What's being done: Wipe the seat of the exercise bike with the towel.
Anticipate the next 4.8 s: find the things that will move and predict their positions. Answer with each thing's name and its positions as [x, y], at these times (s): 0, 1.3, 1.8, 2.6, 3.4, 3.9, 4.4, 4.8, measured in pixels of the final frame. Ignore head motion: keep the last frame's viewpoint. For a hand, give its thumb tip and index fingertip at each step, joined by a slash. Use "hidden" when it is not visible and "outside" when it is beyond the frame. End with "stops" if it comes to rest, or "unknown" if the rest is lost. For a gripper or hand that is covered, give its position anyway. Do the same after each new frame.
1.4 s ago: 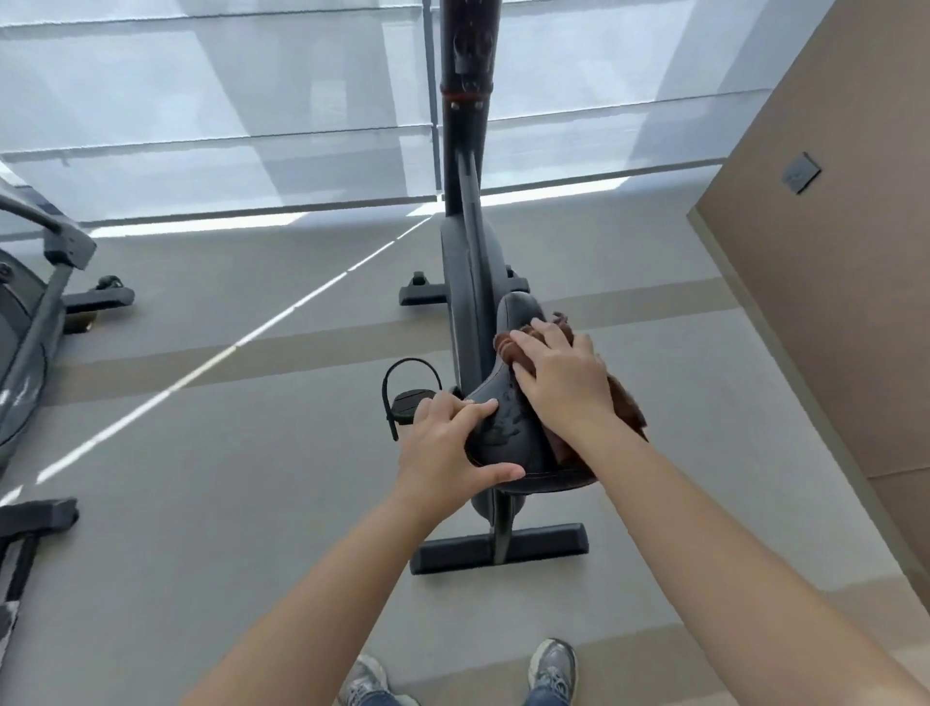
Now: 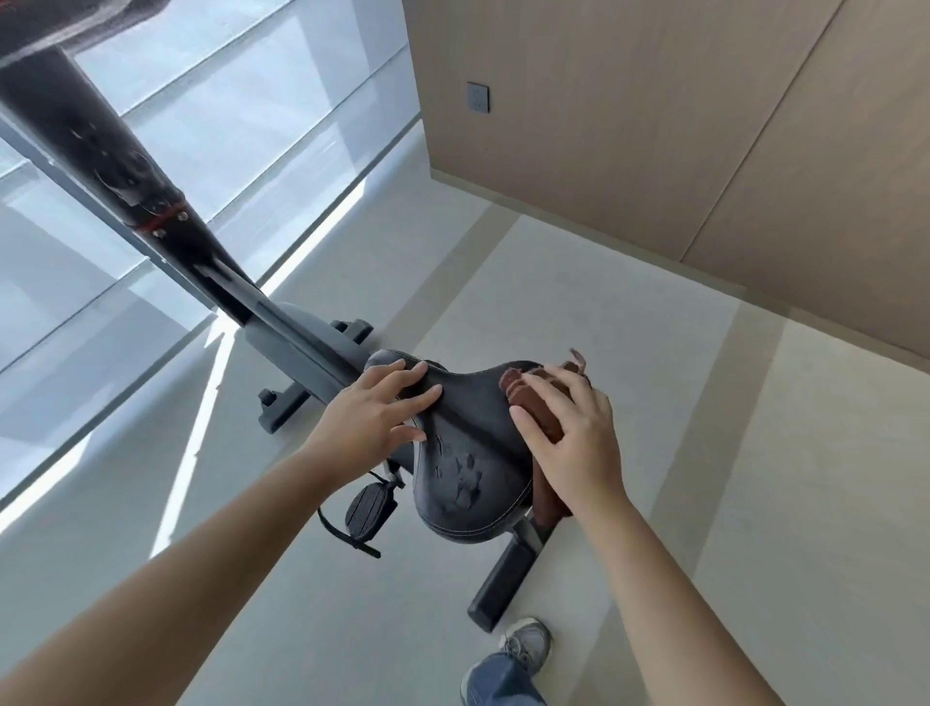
brown towel: [541, 426] [549, 442] [473, 501] [452, 457] [446, 440] [456, 447] [493, 444] [493, 442]
left hand: [433, 425]/[433, 398] [433, 417]/[440, 383] [426, 426]/[440, 390] [399, 402]/[428, 375] [388, 394]/[415, 356] [392, 398]/[417, 357] [419, 432]/[452, 388] [418, 429]/[452, 390]
right hand: [515, 404]/[521, 375] [554, 387]/[558, 370] [481, 468]/[506, 459] [403, 425]/[421, 408] [397, 412]/[414, 389] [417, 419]/[434, 396] [483, 381]/[516, 357] [467, 400]/[514, 367]

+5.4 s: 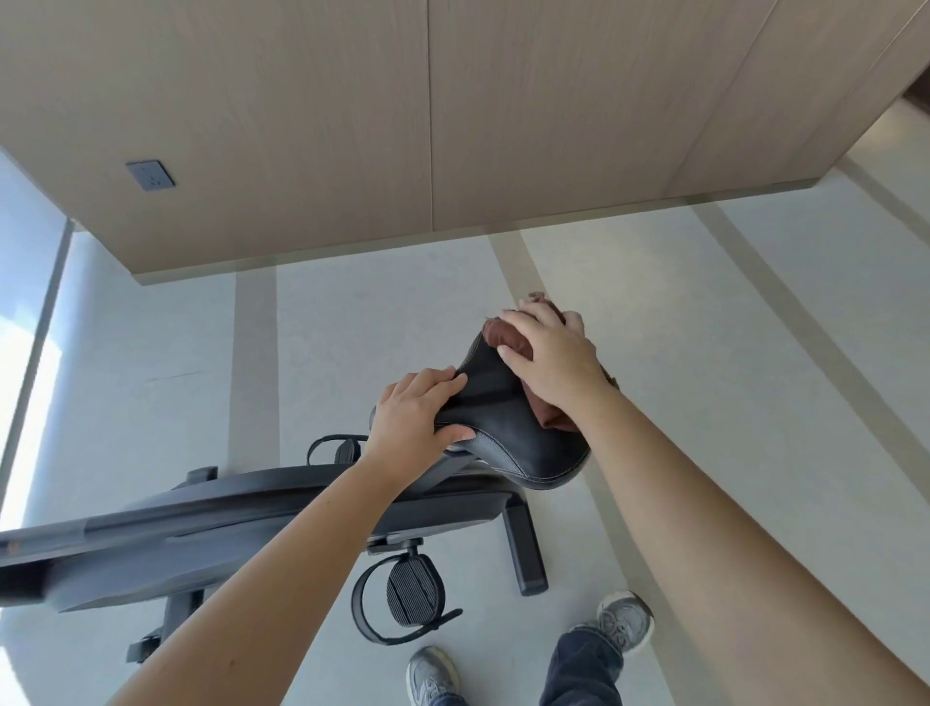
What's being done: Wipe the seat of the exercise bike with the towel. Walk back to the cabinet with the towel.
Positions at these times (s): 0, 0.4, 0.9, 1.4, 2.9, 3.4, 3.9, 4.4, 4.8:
brown towel: [535, 364] [553, 410] [570, 451] [736, 485] outside outside outside outside outside
left hand: [471, 430]/[459, 382] [470, 429]/[460, 380] [477, 436]/[459, 410] [645, 448]/[634, 419] outside outside outside outside outside
right hand: [500, 343]/[499, 308] [526, 406]/[528, 354] [552, 456]/[547, 398] [714, 472]/[733, 405] outside outside outside outside outside

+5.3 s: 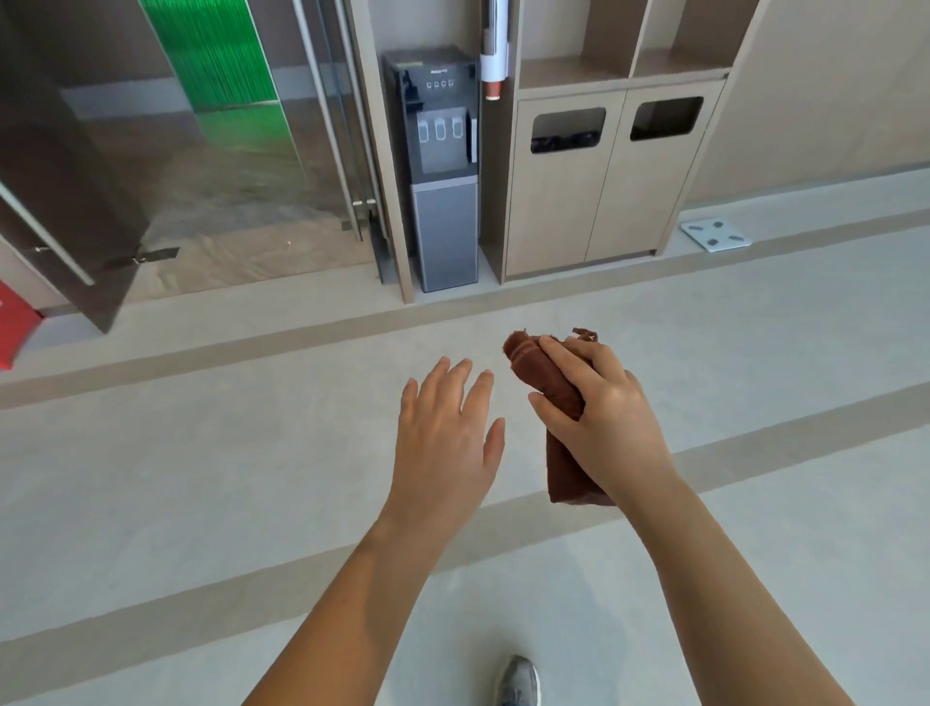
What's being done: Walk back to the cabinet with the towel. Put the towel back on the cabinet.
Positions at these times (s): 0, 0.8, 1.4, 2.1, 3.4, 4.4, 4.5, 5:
brown towel: [561, 410] [440, 144] [465, 75] outside outside outside outside outside
left hand: [490, 433]/[478, 392] [408, 146]/[401, 136] [445, 83]/[439, 76] outside outside outside outside outside
right hand: [534, 392]/[541, 334] [426, 138]/[429, 109] [455, 69]/[458, 47] outside outside outside outside outside

